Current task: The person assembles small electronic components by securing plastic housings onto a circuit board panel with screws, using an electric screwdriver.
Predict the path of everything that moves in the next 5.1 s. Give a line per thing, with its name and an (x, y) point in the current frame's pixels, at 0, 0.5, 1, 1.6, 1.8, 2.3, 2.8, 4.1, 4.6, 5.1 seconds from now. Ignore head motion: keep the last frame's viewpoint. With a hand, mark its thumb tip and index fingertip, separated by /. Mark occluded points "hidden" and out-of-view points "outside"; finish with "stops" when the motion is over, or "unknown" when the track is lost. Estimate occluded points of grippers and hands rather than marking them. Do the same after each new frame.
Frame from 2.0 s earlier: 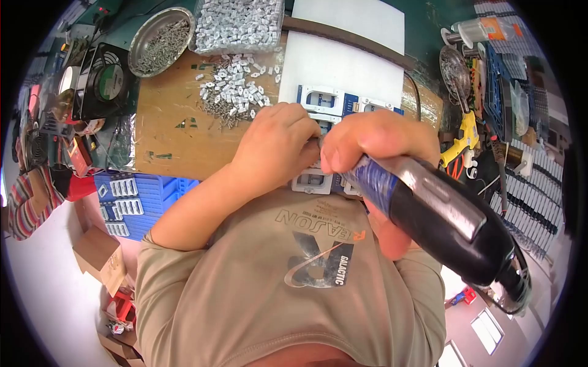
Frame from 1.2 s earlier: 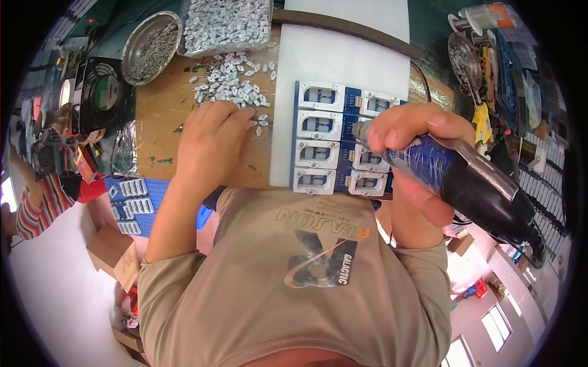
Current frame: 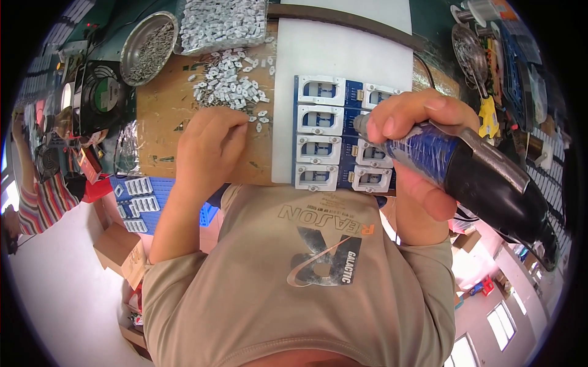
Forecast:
blue and black electric screwdriver: (458, 169) (457, 170) (458, 171) (456, 172) (455, 175) (463, 168) (484, 168) (450, 168) (477, 184) (461, 157)
left hand: (238, 127)/(239, 120) (262, 141)/(264, 135) (252, 138)/(253, 134) (252, 134)/(250, 128) (255, 133)/(251, 128) (258, 132)/(259, 126) (332, 115)/(335, 108) (333, 116)/(335, 108) (326, 118)/(330, 107) (244, 126)/(243, 119)
right hand: (439, 239)/(436, 93) (436, 239)/(435, 95) (434, 243)/(437, 94) (430, 240)/(421, 97) (427, 242)/(416, 99) (449, 251)/(450, 97) (461, 277)/(485, 87) (424, 254)/(402, 94) (458, 269)/(488, 104) (446, 236)/(438, 82)

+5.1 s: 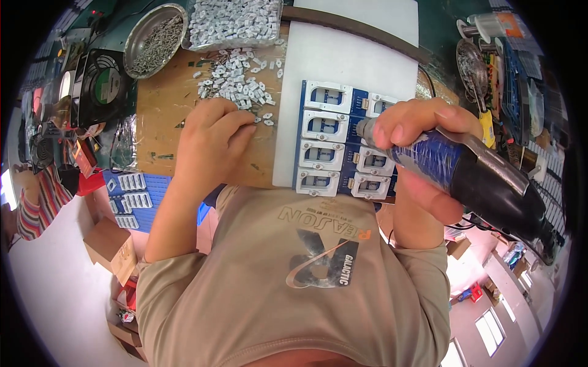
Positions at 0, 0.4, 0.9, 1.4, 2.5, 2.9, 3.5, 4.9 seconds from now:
blue and black electric screwdriver: (463, 172) (462, 170) (462, 172) (458, 173) (468, 179) (441, 161) (421, 185) (460, 180)
left hand: (247, 127)/(247, 120) (235, 126)/(236, 120) (247, 128)/(247, 121) (252, 121)/(248, 118) (305, 119)/(305, 115) (307, 120)/(308, 114) (318, 125)/(304, 123) (258, 111)/(258, 104)
right hand: (444, 244)/(448, 102) (440, 246)/(442, 100) (439, 244)/(441, 103) (428, 249)/(423, 101) (447, 281)/(450, 84) (422, 270)/(384, 77) (373, 261)/(345, 80) (442, 245)/(442, 109)

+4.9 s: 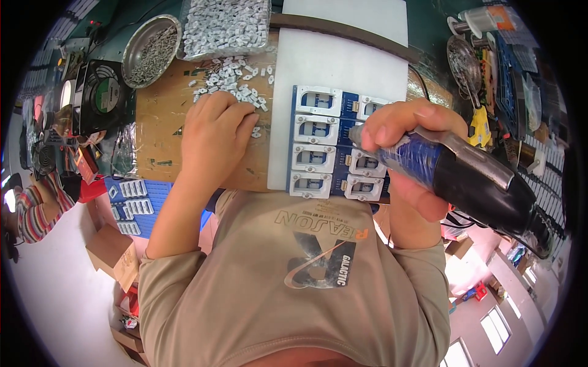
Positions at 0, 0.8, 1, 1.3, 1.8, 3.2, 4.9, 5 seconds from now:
blue and black electric screwdriver: (447, 174) (447, 175) (446, 175) (446, 174) (452, 166) (433, 142) (445, 174) (445, 172)
left hand: (251, 117)/(251, 110) (246, 139)/(247, 132) (249, 141)/(249, 135) (251, 142)/(250, 136) (251, 145)/(254, 138) (312, 117)/(309, 109) (254, 119)/(256, 114) (251, 121)/(253, 116)
right hand: (433, 241)/(425, 105) (417, 237)/(415, 101) (419, 236)/(412, 99) (420, 237)/(412, 100) (435, 208)/(416, 80) (410, 258)/(361, 79) (420, 229)/(411, 92) (422, 228)/(412, 91)

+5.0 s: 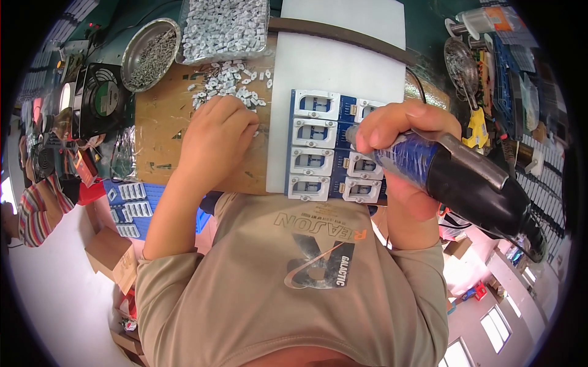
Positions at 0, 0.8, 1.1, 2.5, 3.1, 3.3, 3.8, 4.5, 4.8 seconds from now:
blue and black electric screwdriver: (441, 175) (446, 171) (445, 170) (446, 172) (455, 169) (475, 158) (466, 94) (444, 74) (441, 73)
left hand: (250, 125)/(252, 120) (234, 133)/(239, 126) (238, 136)/(238, 131) (248, 139)/(247, 134) (251, 137)/(250, 131) (280, 120)/(282, 115) (330, 99)/(328, 93) stops
right hand: (419, 230)/(410, 96) (427, 234)/(415, 95) (430, 233)/(410, 89) (428, 249)/(413, 103) (448, 238)/(425, 97) (470, 234)/(462, 98) (488, 196)/(426, 20) (442, 134)/(362, 14) (434, 125)/(375, 8)

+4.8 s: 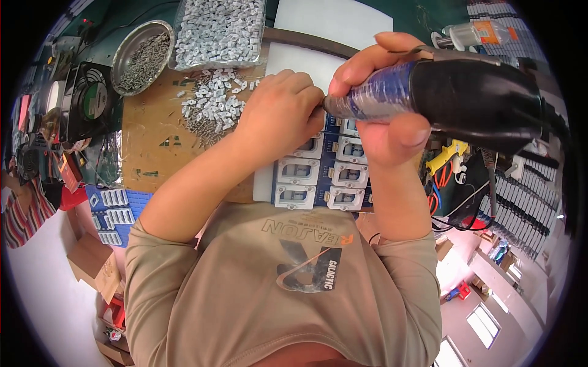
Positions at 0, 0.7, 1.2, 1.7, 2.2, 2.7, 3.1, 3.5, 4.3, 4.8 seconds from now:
blue and black electric screwdriver: (430, 95) (438, 151) (432, 151) (433, 153) (432, 152) (434, 146) (443, 111) (420, 84) (391, 73) (457, 97)
left hand: (318, 110)/(314, 104) (225, 131)/(226, 127) (229, 129)/(230, 125) (225, 133)/(231, 124) (233, 136)/(233, 128) (235, 133)/(237, 125) (288, 110)/(285, 105) stops
right hand: (423, 143)/(371, 27) (436, 215)/(409, 89) (422, 211)/(396, 84) (424, 216)/(400, 88) (425, 216)/(401, 89) (432, 212)/(403, 84) (463, 208)/(410, 40) (431, 181)/(346, 14) (340, 153)/(295, 39) (430, 155)/(358, 10)

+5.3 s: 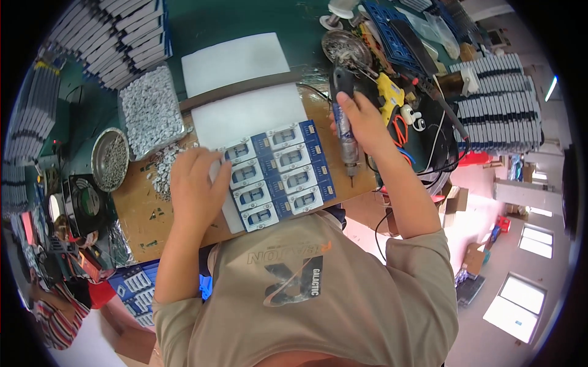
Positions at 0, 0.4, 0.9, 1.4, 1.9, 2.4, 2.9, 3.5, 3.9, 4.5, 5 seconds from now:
blue and black electric screwdriver: (345, 119) (344, 134) (362, 137) stops
blue circuit board panel with white housings: (277, 172) (274, 175) (265, 112) (255, 94) (256, 95) (257, 99) (255, 101) (264, 106) (267, 125) (276, 163) (290, 122)
left hand: (223, 167)/(217, 161) (250, 238)/(250, 227) (193, 118)/(190, 119) (191, 66)/(190, 71) (189, 66)/(191, 73) (189, 72)/(192, 77) unknown
right hand: (343, 92)/(336, 102) (330, 112)/(342, 103) (339, 100)/(329, 89) (323, 60)/(317, 57) (323, 61)/(317, 57) (326, 67)/(319, 63) (329, 75)/(322, 70) (344, 88)/(333, 79) (353, 115)/(334, 142) (343, 170)/(329, 163) (367, 163)/(352, 146)

